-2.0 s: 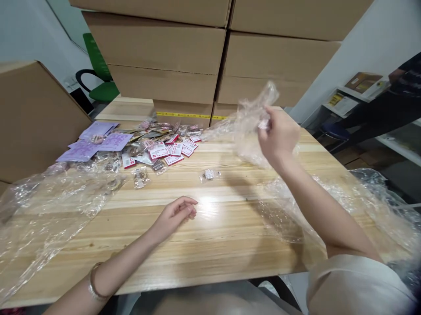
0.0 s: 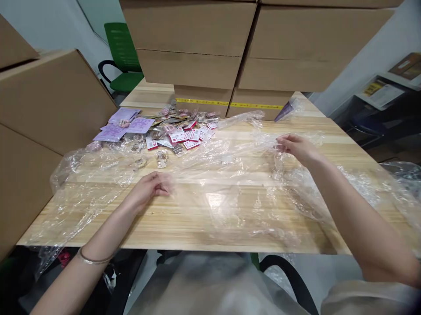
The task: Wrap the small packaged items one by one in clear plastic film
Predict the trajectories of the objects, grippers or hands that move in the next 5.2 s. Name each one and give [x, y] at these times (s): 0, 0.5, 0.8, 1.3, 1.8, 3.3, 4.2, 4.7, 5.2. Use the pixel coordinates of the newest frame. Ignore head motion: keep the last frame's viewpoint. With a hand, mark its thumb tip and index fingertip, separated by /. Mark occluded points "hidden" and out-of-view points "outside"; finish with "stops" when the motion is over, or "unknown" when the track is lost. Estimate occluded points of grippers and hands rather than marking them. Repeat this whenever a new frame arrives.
clear plastic film sheet: [227, 184] [220, 193] [211, 186] [207, 187] [207, 187] [223, 190] [221, 175] [220, 174] [221, 179]
left hand: [166, 180]/[167, 177] [195, 163]/[192, 154] [170, 131]/[169, 131] [146, 128]/[140, 113] [174, 124]/[173, 123] [219, 170]/[222, 168] [198, 166]/[194, 174] [208, 194]/[218, 177] [194, 193]/[213, 184]
right hand: [276, 140]/[279, 141] [208, 199]/[199, 182] [203, 196]/[200, 174] [200, 186]/[201, 167] [201, 185]/[201, 166] [246, 191]/[254, 199] [253, 160]/[252, 163] [240, 178]/[235, 155] [249, 195]/[230, 181]

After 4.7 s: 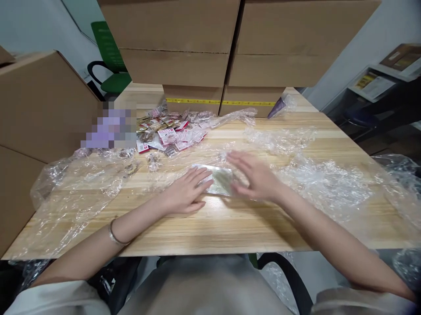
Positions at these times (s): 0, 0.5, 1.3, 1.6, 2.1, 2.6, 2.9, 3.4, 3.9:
clear plastic film sheet: [212, 175] [213, 180] [212, 188] [213, 187] [212, 180] [213, 180] [210, 180] [210, 179] [206, 179]
purple and silver foil pouch: [214, 180] [214, 189] [217, 196] [218, 196] [217, 181] [216, 180] stops
left hand: [200, 196]/[210, 178] [187, 195]/[206, 185] [169, 189]/[163, 194] [172, 204]/[183, 188] [162, 183]/[166, 190] [158, 182]/[151, 177] [192, 188]/[194, 167] [169, 172]/[165, 161] [155, 151]/[153, 144]
right hand: [232, 179]/[226, 155] [243, 195]/[223, 181] [248, 194]/[258, 201] [258, 208]/[240, 186] [257, 183]/[252, 189] [258, 167]/[263, 165] [225, 183]/[224, 163] [239, 178]/[247, 164] [229, 183]/[228, 161]

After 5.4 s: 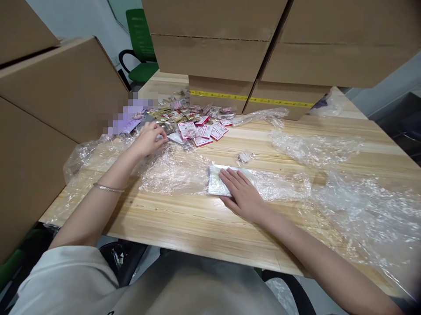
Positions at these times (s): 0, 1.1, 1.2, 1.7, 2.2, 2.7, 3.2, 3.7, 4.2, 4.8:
clear plastic film sheet: [220, 180] [222, 182] [221, 182] [238, 186] [247, 181] [248, 182] [228, 175] [229, 177] [229, 184] [243, 199]
purple and silver foil pouch: [229, 181] [229, 181] [229, 181] [229, 181] [229, 181] [229, 181] [228, 180] [228, 179] [228, 185] [241, 200]
left hand: [168, 140]/[166, 139] [156, 176]/[148, 178] [154, 174]/[148, 176] [198, 169]/[195, 167] [265, 186]/[266, 182] [250, 200]/[254, 185] [241, 199]/[243, 193] [239, 195]/[242, 174] [216, 202]/[230, 175] [235, 201]/[232, 190]

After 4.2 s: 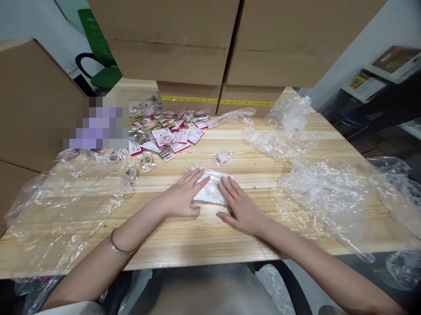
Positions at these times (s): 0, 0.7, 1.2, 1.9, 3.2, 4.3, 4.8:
clear plastic film sheet: [210, 186] [222, 200] [216, 192] [214, 183] [278, 109] [276, 113] [276, 113]
purple and silver foil pouch: [210, 187] [222, 201] [216, 193] [213, 184] [278, 109] [276, 113] [276, 113]
clear plastic film sheet: [289, 113] [289, 113] [290, 108] [232, 151] [238, 150] [233, 145] [204, 179]
left hand: [201, 207]/[211, 178] [217, 203]/[214, 192] [212, 184]/[209, 182] [209, 179]/[207, 176] [194, 163]/[198, 168] [174, 166]/[199, 161] [147, 168]/[152, 146]
right hand: [217, 214]/[217, 183] [252, 194]/[242, 199] [270, 114]/[282, 109] [220, 150]/[222, 145] [277, 110]/[281, 111] [211, 160]/[207, 159] [227, 201]/[221, 199]

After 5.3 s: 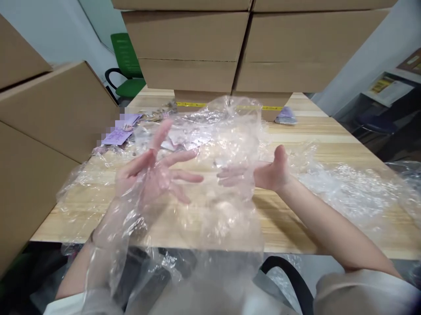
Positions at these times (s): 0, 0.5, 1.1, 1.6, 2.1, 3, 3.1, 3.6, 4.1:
clear plastic film sheet: [201, 184] [220, 195] [207, 196] [207, 196] [207, 196] [207, 196] [207, 196] [207, 196] [217, 194]
red and gold snack packet: hidden hidden hidden hidden [175, 130] [190, 120] [201, 125] [234, 189] [226, 187]
right hand: [247, 155]/[220, 170] [238, 153]/[239, 156] [217, 177]/[216, 157] [218, 177]/[217, 156] [219, 176]/[216, 157] [219, 171]/[216, 158] [225, 165]/[220, 155] [245, 198]/[237, 181] [243, 217]/[239, 222]

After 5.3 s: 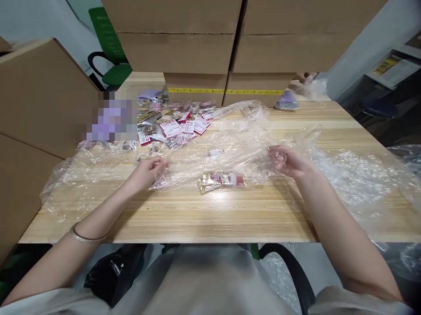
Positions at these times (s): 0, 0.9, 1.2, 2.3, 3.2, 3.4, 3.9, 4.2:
clear plastic film sheet: [217, 168] [219, 168] [219, 170] [218, 183] [212, 176] stops
left hand: [169, 162]/[167, 169] [196, 190]/[200, 168] [170, 181]/[179, 172] [186, 200]/[199, 183] [180, 165]/[181, 146] [206, 186]/[205, 167] [171, 185]/[172, 166] [165, 164]/[176, 159]
right hand: [265, 148]/[271, 151] [242, 191]/[236, 166] [263, 184]/[248, 174] [255, 198]/[240, 177] [237, 168]/[241, 146] [210, 186]/[208, 167] [241, 187]/[247, 163] [228, 198]/[223, 175]

